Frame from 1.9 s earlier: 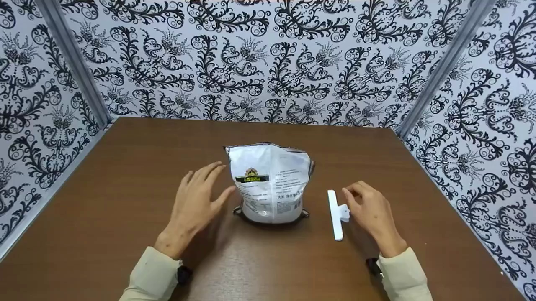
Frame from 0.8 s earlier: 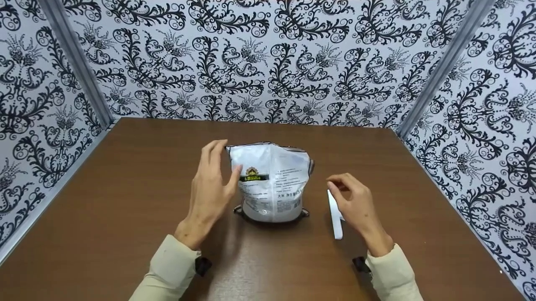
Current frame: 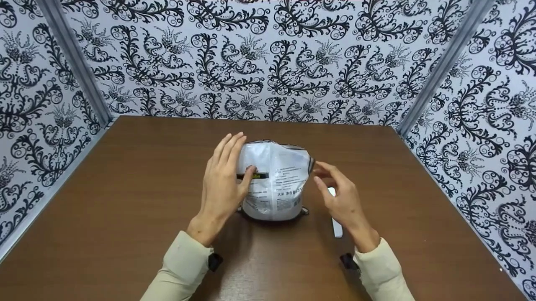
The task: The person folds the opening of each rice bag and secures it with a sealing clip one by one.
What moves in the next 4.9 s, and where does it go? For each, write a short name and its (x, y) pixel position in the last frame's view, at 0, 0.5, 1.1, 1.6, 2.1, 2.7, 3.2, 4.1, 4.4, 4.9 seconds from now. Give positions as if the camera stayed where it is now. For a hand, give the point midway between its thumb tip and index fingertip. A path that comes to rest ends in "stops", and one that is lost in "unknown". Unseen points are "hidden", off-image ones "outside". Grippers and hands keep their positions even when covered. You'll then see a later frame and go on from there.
left hand: (251, 154) (256, 153) (260, 151) (261, 153) (264, 151) (271, 152) (273, 155) (279, 165) stops
right hand: (316, 174) (312, 170) (310, 165) (310, 164) (310, 167) (309, 167) (303, 171) (299, 168) stops

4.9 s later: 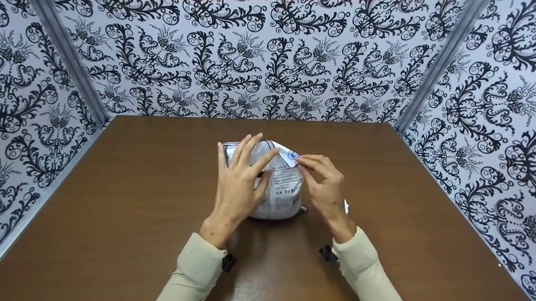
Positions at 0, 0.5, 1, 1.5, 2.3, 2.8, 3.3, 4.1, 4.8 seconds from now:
left hand: (277, 163) (278, 158) (276, 146) (276, 147) stops
right hand: (299, 165) (299, 165) (292, 160) (294, 160) (294, 158) (288, 156) (288, 158) (299, 162) (305, 167)

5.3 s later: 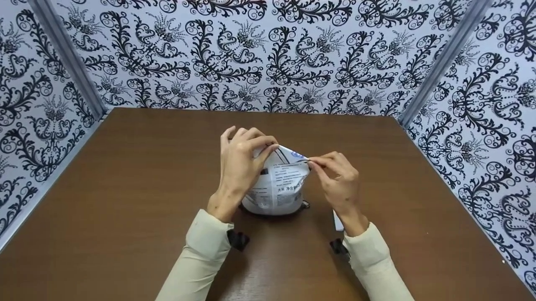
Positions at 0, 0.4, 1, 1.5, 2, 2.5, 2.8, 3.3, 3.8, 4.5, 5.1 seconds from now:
white sealing clip: (338, 220) (338, 220) (338, 220) (336, 206) (335, 204) (335, 196) (338, 184) (335, 175) (336, 171) (331, 177) (330, 182)
right hand: (311, 163) (319, 167) (346, 202) (348, 211) (345, 202) (345, 193) (350, 180) (344, 172) (347, 167) (341, 169) (335, 172)

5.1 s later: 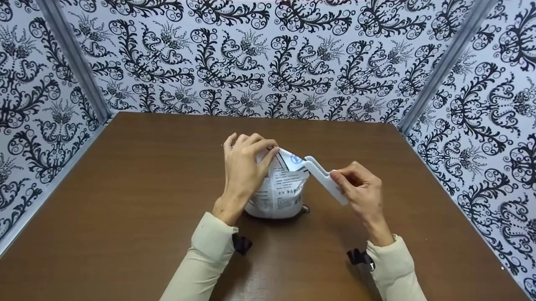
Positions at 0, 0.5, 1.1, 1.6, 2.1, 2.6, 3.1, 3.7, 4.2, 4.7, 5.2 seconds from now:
white sealing clip: (327, 180) (326, 178) (323, 174) (318, 172) (318, 169) (317, 168) stops
right hand: (334, 177) (334, 176) (330, 175) (324, 173) (324, 169) (324, 168) (324, 169) (321, 168) stops

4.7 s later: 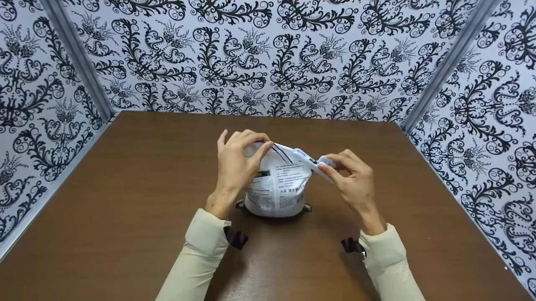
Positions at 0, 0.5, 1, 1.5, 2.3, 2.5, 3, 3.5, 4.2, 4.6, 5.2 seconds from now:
white sealing clip: (316, 166) (315, 165) (315, 165) (314, 164) (312, 163) (310, 162) (309, 161) (307, 161) (307, 161) (306, 160) (302, 158)
right hand: (323, 165) (322, 165) (321, 164) (321, 163) (319, 162) (317, 162) (315, 161) (314, 160) (314, 161) (314, 160) (309, 158)

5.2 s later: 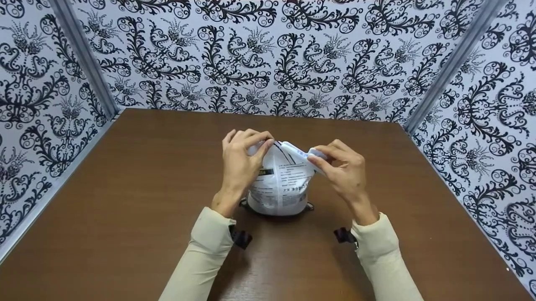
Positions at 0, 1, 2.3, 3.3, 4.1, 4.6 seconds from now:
white sealing clip: (306, 156) (305, 155) (299, 152) (297, 151) (295, 150) (293, 149)
right hand: (313, 157) (310, 155) (305, 154) (303, 152) stops

